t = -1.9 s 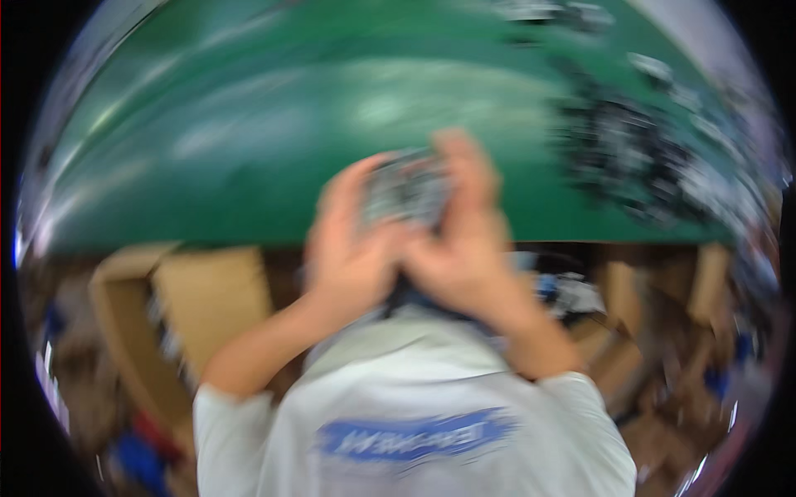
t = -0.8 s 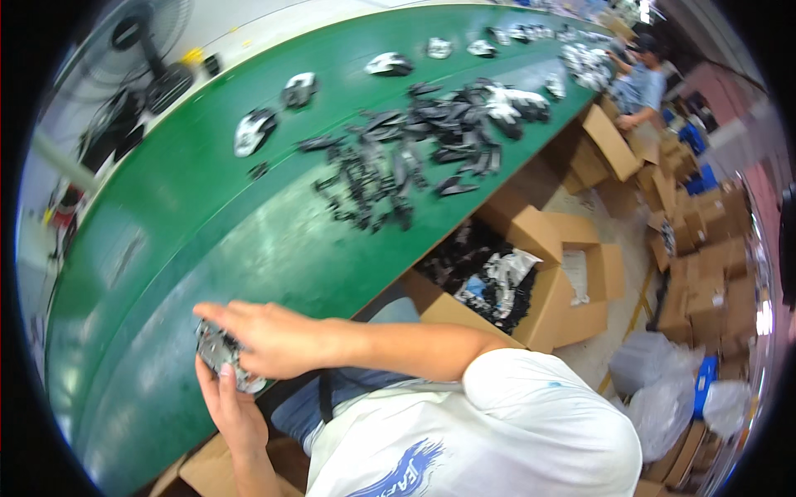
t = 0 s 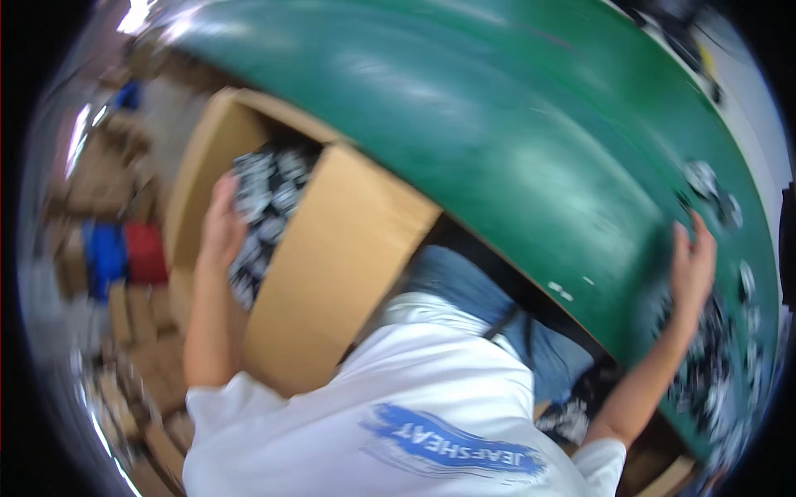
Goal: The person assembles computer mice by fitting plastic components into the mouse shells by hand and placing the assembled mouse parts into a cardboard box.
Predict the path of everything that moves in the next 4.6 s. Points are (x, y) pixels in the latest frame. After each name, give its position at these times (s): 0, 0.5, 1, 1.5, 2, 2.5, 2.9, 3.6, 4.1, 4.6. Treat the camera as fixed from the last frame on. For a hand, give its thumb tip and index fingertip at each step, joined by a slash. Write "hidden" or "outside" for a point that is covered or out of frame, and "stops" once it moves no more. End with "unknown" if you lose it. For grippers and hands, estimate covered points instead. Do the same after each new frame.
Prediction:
black and white mouse shell: (252, 184) (274, 247) hidden hidden hidden hidden hidden hidden hidden hidden
black and white mouse shell: (700, 178) (700, 178) (700, 178) (700, 178) (705, 154) (713, 131) (667, 157) (599, 205) (606, 231) (601, 236)
small black plastic component: (684, 201) (669, 204) (650, 208) (658, 212) (709, 302) hidden hidden hidden hidden hidden
small black plastic component: hidden hidden hidden hidden hidden hidden hidden (694, 266) (667, 265) (623, 261)
left hand: (226, 182)/(237, 168) (286, 262)/(270, 237) (306, 70)/(303, 51) (709, 164)/(710, 135) (705, 166)/(710, 142) (716, 141)/(708, 109) (674, 123)/(680, 152) (596, 171)/(619, 189) (601, 187)/(628, 210) (596, 192)/(626, 215)
right hand: (683, 226)/(695, 212) (700, 216)/(703, 207) (650, 220)/(664, 194) (665, 214)/(671, 211) (713, 310)/(719, 301) (694, 383)/(701, 383) (718, 302)/(724, 295) (695, 266)/(698, 262) (668, 262)/(670, 249) (611, 269)/(630, 254)

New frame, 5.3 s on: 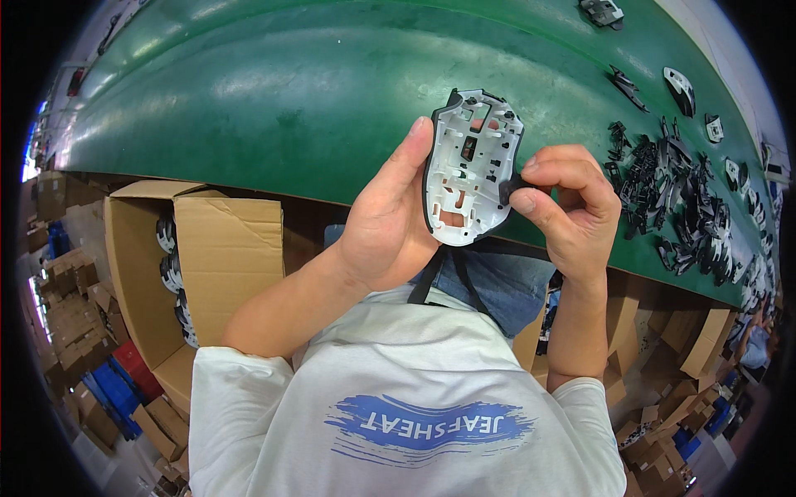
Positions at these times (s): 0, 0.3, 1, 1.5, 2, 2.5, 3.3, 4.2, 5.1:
black and white mouse shell: (471, 166) (470, 165) (449, 142) (485, 172) (482, 176) (481, 181) (480, 178) (473, 177) (323, 205)
small black plastic component: (517, 186) (525, 206) (505, 205) (493, 180) (485, 173) (481, 177) (476, 174) (469, 179) (322, 205)
left hand: (404, 117)/(485, 117) (396, 114)/(479, 110) (374, 105)/(459, 88) (430, 134)/(497, 130) (446, 145)/(496, 138) (445, 147)/(500, 147) (431, 140)/(496, 140) (453, 192)/(454, 131) (270, 199)/(312, 144)
right hand: (506, 201)/(524, 174) (514, 210)/(522, 171) (509, 208)/(513, 187) (507, 192)/(527, 156) (495, 172)/(508, 156) (495, 182)/(497, 155) (511, 195)/(532, 152) (477, 195)/(501, 128) (368, 217)/(361, 105)

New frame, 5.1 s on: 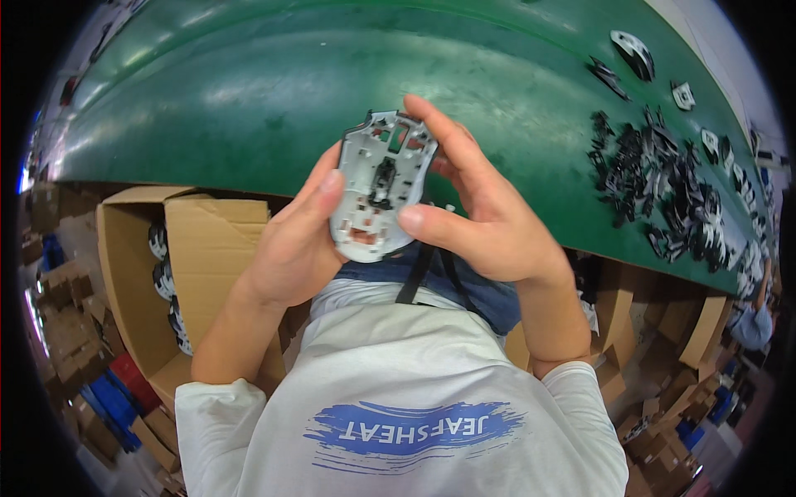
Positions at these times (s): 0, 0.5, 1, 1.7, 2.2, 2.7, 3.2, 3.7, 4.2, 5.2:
black and white mouse shell: (382, 184) (168, 314) (193, 319) hidden hidden hidden hidden hidden hidden hidden
black and white mouse shell: hidden hidden hidden (597, 6) (537, 69) (526, 177) (539, 163) (549, 176) (546, 206) (523, 190)
small black plastic component: hidden hidden hidden (609, 175) (600, 139) (523, 181) (559, 175) (539, 192) (553, 202) (520, 191)
left hand: (335, 163)/(379, 124) (173, 326)/(160, 304) (209, 342)/(184, 315) (605, 20)/outside (513, 29)/(552, 53) (501, 126)/(547, 165) (509, 122)/(556, 133) (522, 212)/(549, 97) (524, 249)/(553, 120) (496, 200)/(508, 161)
right hand: (427, 203)/(438, 96) (679, 185)/(686, 170) (654, 153)/(653, 133) (598, 177)/(609, 158) (595, 156)/(616, 118) (553, 201)/(554, 181) (581, 205)/(585, 183) (552, 215)/(562, 199) (575, 222)/(579, 152) (526, 212)/(562, 133)

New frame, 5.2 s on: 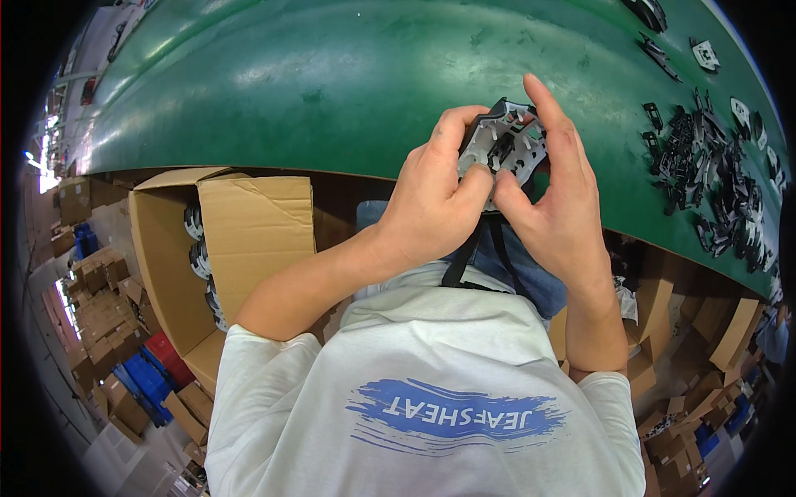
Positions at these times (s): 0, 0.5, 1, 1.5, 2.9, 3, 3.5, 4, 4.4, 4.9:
black and white mouse shell: (504, 147) (510, 142) (442, 193) (196, 299) hidden hidden hidden hidden hidden hidden
black and white mouse shell: (647, 11) (647, 11) (647, 11) (647, 11) (647, 11) outside (516, 21) (485, 87) (495, 144) (498, 153)
small black plastic component: (501, 149) (507, 143) (436, 190) hidden hidden hidden hidden hidden hidden hidden
small black plastic component: hidden hidden hidden hidden (555, 38) (554, 32) (591, 42) (514, 62) (525, 149) (503, 144)
left hand: (476, 162)/(485, 118) (487, 160)/(492, 117) (382, 170)/(435, 140) (204, 307)/(190, 290) outside outside outside (419, 20)/(497, 27) (452, 58)/(530, 90) (471, 80)/(535, 111)
right hand: (512, 171)/(533, 77) (519, 162)/(529, 76) (463, 220)/(447, 89) (685, 142)/(687, 121) (562, 47)/(561, 26) (564, 43)/(564, 23) (593, 55)/(604, 43) (531, 90)/(549, 79) (542, 133)/(552, 113) (531, 143)/(537, 131)

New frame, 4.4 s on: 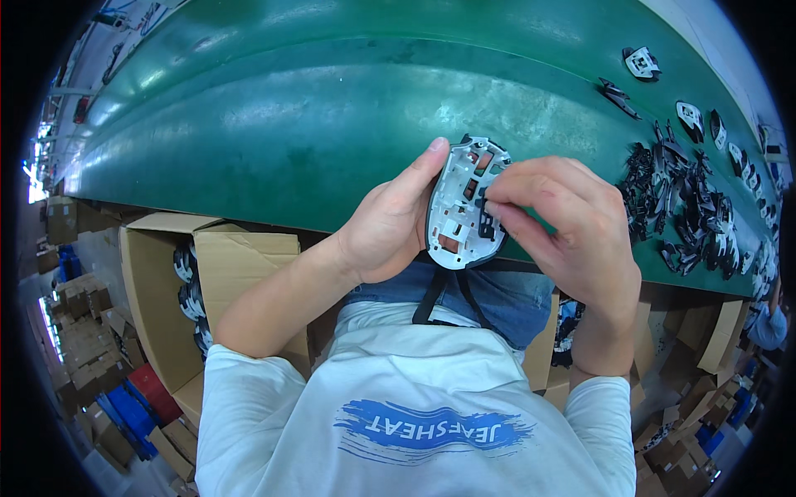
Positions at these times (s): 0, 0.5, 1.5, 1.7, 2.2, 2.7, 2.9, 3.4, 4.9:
black and white mouse shell: (468, 203) (472, 210) (492, 177) (506, 169) (477, 171) (478, 199) (475, 205) (462, 201) (475, 169)
small black plastic component: (488, 219) (472, 212) hidden hidden hidden (475, 196) (471, 205) (465, 198) (483, 171)
left hand: (433, 141)/(496, 161) (448, 158)/(499, 178) (492, 180)/(496, 120) (494, 176)/(496, 119) (486, 187)/(480, 126) (466, 228)/(481, 152) (462, 233)/(478, 156) (448, 220)/(465, 162) (455, 179)/(460, 141)
right hand: (501, 204)/(508, 191) (495, 208)/(498, 201) (523, 188)/(528, 174) (522, 187)/(528, 174) (518, 189)/(522, 169) (505, 215)/(509, 188) (504, 210)/(507, 192) (494, 211)/(493, 197) (490, 200)/(538, 136)

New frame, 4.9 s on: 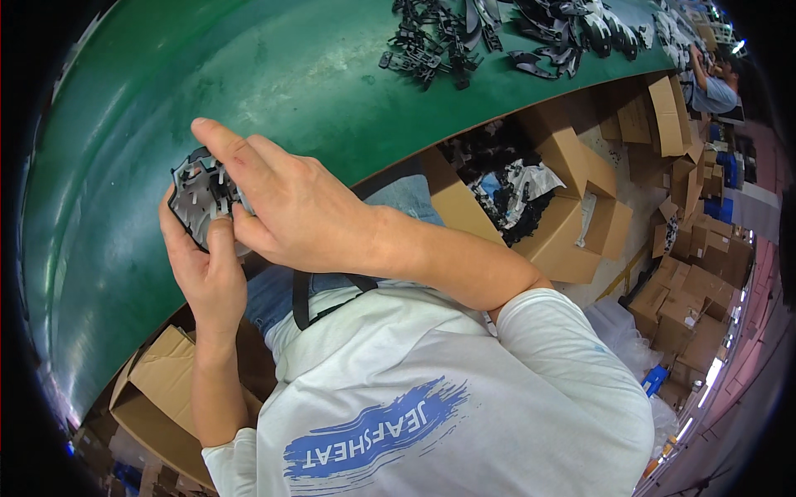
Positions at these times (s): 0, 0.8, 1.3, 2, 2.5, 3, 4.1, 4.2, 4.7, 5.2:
black and white mouse shell: (208, 199) (206, 225) (165, 304) (171, 433) (212, 442) (217, 400) hidden hidden hidden hidden
black and white mouse shell: outside outside outside outside outside outside outside outside outside (206, 97)
small black plastic component: (220, 190) (207, 222) (158, 292) hidden hidden hidden hidden hidden hidden hidden
small black plastic component: hidden hidden hidden hidden hidden hidden (269, 75) (264, 50) outside (191, 66)
left hand: (215, 214)/(197, 176) (182, 237)/(194, 186) (133, 351)/(140, 261) (179, 445)/(169, 441) (213, 437)/(205, 438) (228, 405)/(208, 400) (93, 374)/(84, 364) (62, 298)/(55, 282) outside (106, 128)/(144, 78)
right hand: (243, 211)/(213, 121) (230, 242)/(199, 127) (216, 305)/(112, 236) (388, 76)/(346, 43) (398, 92)/(366, 61) (411, 97)/(413, 70) (293, 64)/(285, 52) (289, 31)/(284, 23) outside (205, 36)/(198, 22)

